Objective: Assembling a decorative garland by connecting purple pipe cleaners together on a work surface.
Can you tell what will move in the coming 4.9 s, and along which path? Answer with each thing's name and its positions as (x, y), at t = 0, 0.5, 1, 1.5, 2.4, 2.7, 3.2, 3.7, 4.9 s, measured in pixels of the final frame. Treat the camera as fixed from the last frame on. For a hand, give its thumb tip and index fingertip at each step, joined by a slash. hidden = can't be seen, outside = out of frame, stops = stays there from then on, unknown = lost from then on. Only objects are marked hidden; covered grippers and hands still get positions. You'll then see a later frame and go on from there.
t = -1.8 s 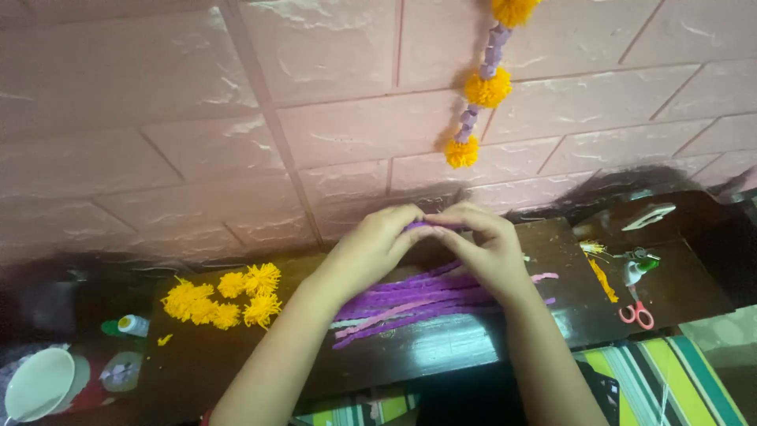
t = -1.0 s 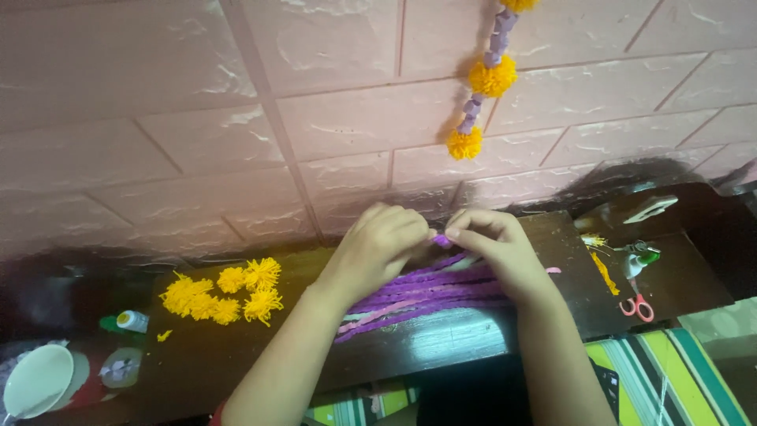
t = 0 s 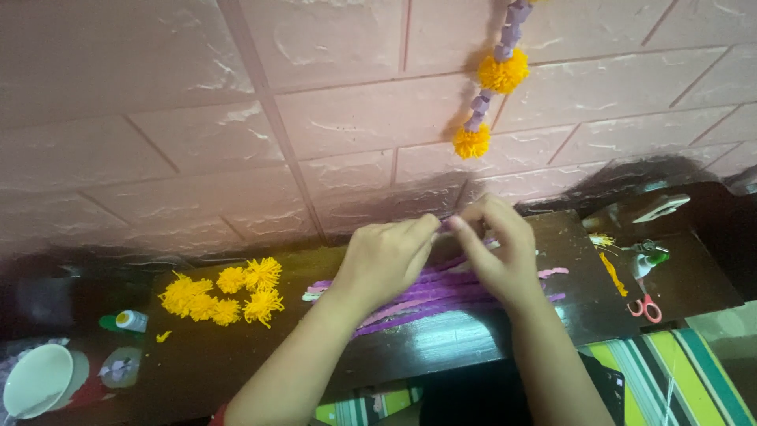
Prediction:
purple pipe cleaner: (445, 224) (402, 234) (438, 247) (452, 219) (471, 206) (483, 209) (515, 203) (446, 239) (451, 224)
purple pipe cleaner: (445, 224) (402, 200) (425, 233) (404, 204) (448, 208) (456, 212) (487, 209) (437, 245) (453, 231)
left hand: (428, 240)/(433, 234) (401, 210)/(398, 206) (430, 234)/(429, 218) (393, 197)/(394, 188) (410, 210)/(410, 198) (417, 222)/(416, 228) (379, 195)/(377, 190) (434, 254)/(441, 255) (426, 238)/(430, 223)
right hand: (449, 219)/(453, 226) (440, 238)/(443, 256) (488, 193)/(488, 215) (542, 196)/(541, 202) (513, 203)/(510, 208) (529, 200)/(524, 198) (536, 195)/(529, 190) (462, 229)/(465, 235) (509, 194)/(479, 192)

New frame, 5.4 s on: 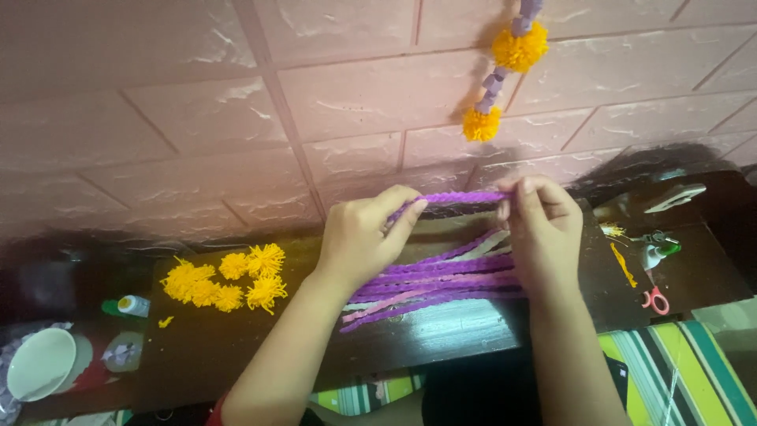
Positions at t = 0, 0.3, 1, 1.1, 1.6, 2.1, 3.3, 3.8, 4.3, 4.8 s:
purple pipe cleaner: (455, 198) (458, 197) (414, 245) (411, 238) (423, 254) (413, 259) (509, 186) (514, 190) (513, 210) (511, 226)
purple pipe cleaner: (455, 199) (460, 200) (416, 243) (416, 233) (419, 241) (420, 242) (511, 192) (518, 199) (521, 211) (520, 227)
left hand: (424, 211)/(425, 202) (423, 206)/(431, 202) (456, 243)/(460, 223) (443, 229)/(452, 236) (446, 222)/(450, 241) (450, 229)/(451, 246) (430, 209)/(413, 222) (442, 225)/(413, 242) (460, 248)/(430, 264) (461, 269)/(430, 287)
right hand: (525, 183)/(510, 189) (530, 187)/(517, 180) (469, 211)/(472, 210) (461, 220)/(466, 210) (469, 210)/(480, 208) (464, 214)/(465, 208) (610, 180)/(595, 195) (616, 178)/(602, 194) (612, 145)/(607, 161) (611, 154)/(607, 171)

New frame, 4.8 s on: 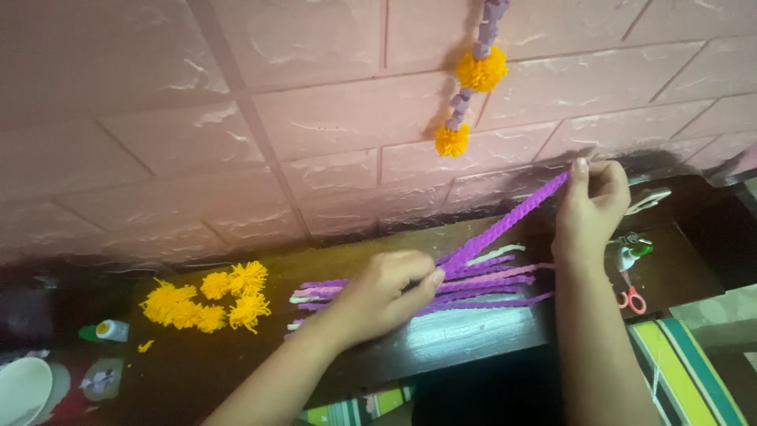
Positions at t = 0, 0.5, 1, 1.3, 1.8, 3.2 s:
purple pipe cleaner: (491, 234) (481, 223) (468, 232) (449, 230) (447, 223) (443, 207)
purple pipe cleaner: (493, 237) (484, 227) (471, 234) (455, 238) stops
left hand: (442, 278)/(413, 297) (408, 266)/(381, 287) (386, 243)/(373, 268) (371, 251)/(370, 263) (368, 246)/(373, 252) (380, 237)/(380, 231)
right hand: (582, 162)/(580, 178) (588, 157)/(588, 178) (550, 168)/(554, 176) (541, 179)/(539, 169) (549, 181)/(539, 172) (551, 170)/(544, 169)

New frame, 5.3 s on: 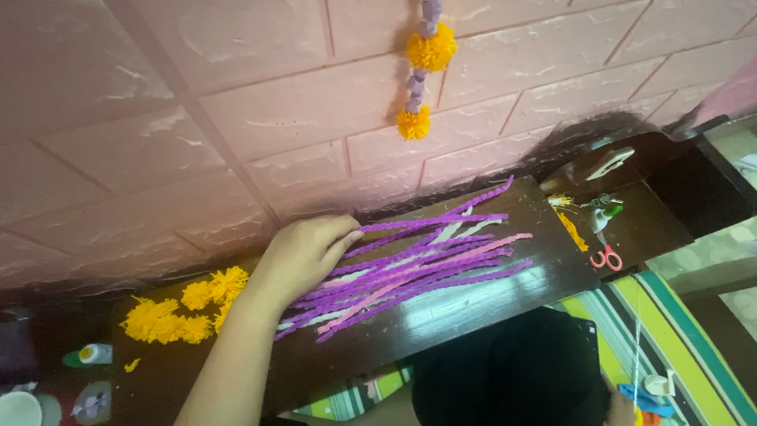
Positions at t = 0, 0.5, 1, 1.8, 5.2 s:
purple pipe cleaner: (416, 222) (415, 224) (415, 224) (418, 224) (401, 234)
left hand: (354, 239)/(360, 239) (352, 239)/(359, 242) (353, 240)/(359, 241) (354, 239)/(359, 240) (367, 258)/(356, 237)

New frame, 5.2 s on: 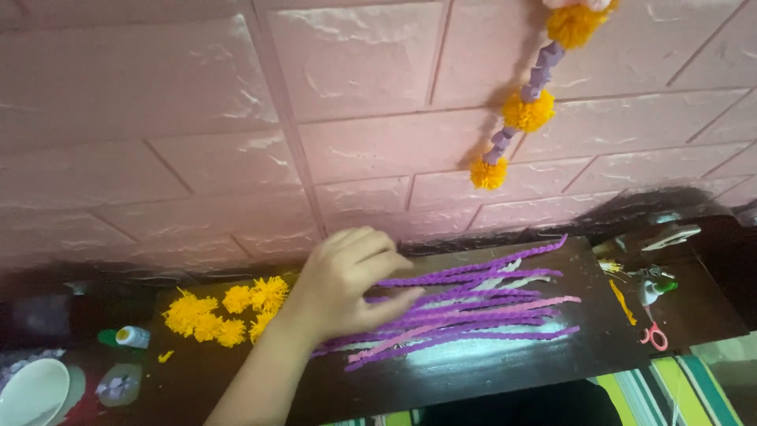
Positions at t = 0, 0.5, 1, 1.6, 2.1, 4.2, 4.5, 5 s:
purple pipe cleaner: (461, 277) (467, 280) (474, 282) (475, 283) (479, 290) (474, 290) (463, 290) (449, 247)
purple pipe cleaner: (479, 267) (476, 275) (477, 278) (480, 277) (485, 283) (488, 285) hidden hidden
bunch of purple, pink and white pipe cleaners: (450, 314) (444, 299) (449, 297) (451, 299) (452, 304) (457, 313) stops
left hand: (423, 296)/(413, 271) (439, 313)/(443, 291) (442, 310)/(457, 288) (441, 309)/(462, 287) (446, 319)/(462, 292) (444, 307)/(435, 306) (442, 300)/(437, 293) (414, 266)/(416, 256)

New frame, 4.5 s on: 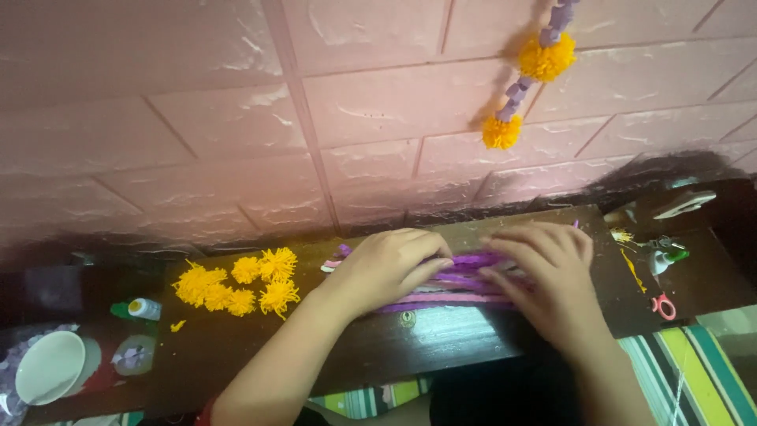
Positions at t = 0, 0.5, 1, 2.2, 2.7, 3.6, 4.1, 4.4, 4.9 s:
purple pipe cleaner: (471, 258) (457, 215) (482, 207) (474, 197) (495, 184) (499, 223) (508, 218) (498, 212) (486, 229)
left hand: (450, 268)/(444, 262) (422, 235)/(424, 226) (433, 237)/(427, 239) (413, 220)/(414, 217) (405, 215)/(405, 203) (411, 235)/(408, 260) (419, 245)/(410, 229) (420, 253)/(422, 233) (412, 255)/(413, 249)
right hand: (483, 272)/(481, 242) (495, 206)/(496, 206) (466, 201)/(468, 260) (551, 161)/(520, 166) (634, 160)/(596, 148) (664, 169)/(657, 225) (654, 163)/(634, 180) (639, 166)/(622, 216) (601, 169)/(592, 190)

